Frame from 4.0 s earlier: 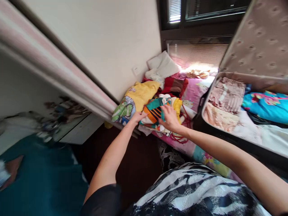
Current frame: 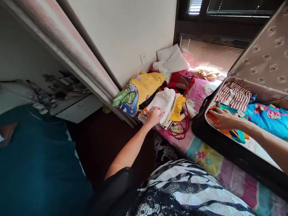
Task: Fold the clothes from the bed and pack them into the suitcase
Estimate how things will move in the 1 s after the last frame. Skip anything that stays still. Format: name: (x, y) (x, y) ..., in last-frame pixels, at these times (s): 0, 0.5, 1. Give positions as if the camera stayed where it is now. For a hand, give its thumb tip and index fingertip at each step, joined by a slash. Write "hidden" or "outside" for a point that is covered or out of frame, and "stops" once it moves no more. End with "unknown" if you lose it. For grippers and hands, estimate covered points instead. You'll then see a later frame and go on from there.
left hand: (165, 114)/(161, 110) (158, 114)/(160, 113) (171, 122)/(169, 118)
right hand: (208, 124)/(208, 113) (169, 115)/(168, 115) (167, 107)/(166, 104)

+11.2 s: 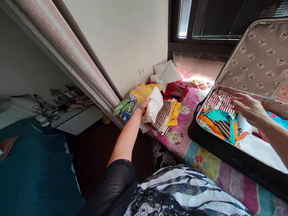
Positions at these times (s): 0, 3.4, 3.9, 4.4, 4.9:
white garment: (153, 105) outside (277, 154) (256, 144) (256, 144)
brown striped garment: (163, 114) (163, 114) (163, 114) (163, 114) (161, 108)
left hand: (154, 97)/(157, 99) (241, 131)/(243, 126) unknown
right hand: (229, 100)/(230, 95) outside/(287, 144) (269, 166)/(258, 155) (228, 164)/(224, 148) (175, 136)/(173, 133)

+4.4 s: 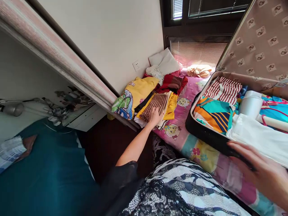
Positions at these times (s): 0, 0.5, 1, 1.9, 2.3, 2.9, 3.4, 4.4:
brown striped garment: (155, 106) (157, 102) (154, 103) (160, 93) (255, 108) outside (260, 86) (223, 89)
left hand: (164, 114)/(162, 108) (152, 111)/(154, 107) (153, 116)/(155, 109) (154, 110)/(154, 106) (218, 107)/(223, 98) outside (237, 83)/(230, 80) (224, 111)/(224, 101)
right hand: (220, 159)/(216, 143) (169, 130)/(168, 127) (154, 101)/(156, 101) (167, 91)/(171, 86) outside outside outside (213, 93)/(212, 88)

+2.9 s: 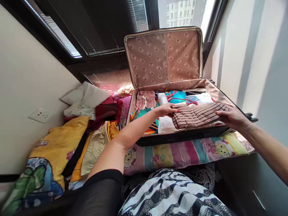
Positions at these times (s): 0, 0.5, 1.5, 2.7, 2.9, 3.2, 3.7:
brown striped garment: (198, 115) (155, 92) (145, 99) (137, 105) stops
cream garment: (96, 148) (96, 148) (96, 148) (96, 148) (96, 148) (48, 177) (25, 189)
left hand: (179, 102)/(178, 102) (145, 95)/(141, 94) (154, 115)/(151, 107) (97, 156)/(92, 155) (100, 157)/(88, 159) (95, 158)/(85, 158) (85, 146)/(87, 146)
right hand: (215, 110)/(215, 106) (166, 86)/(167, 80) (144, 104)/(142, 101) (119, 156)/(116, 154) (115, 154)/(112, 151) (111, 154)/(109, 151) (98, 150)/(91, 142)

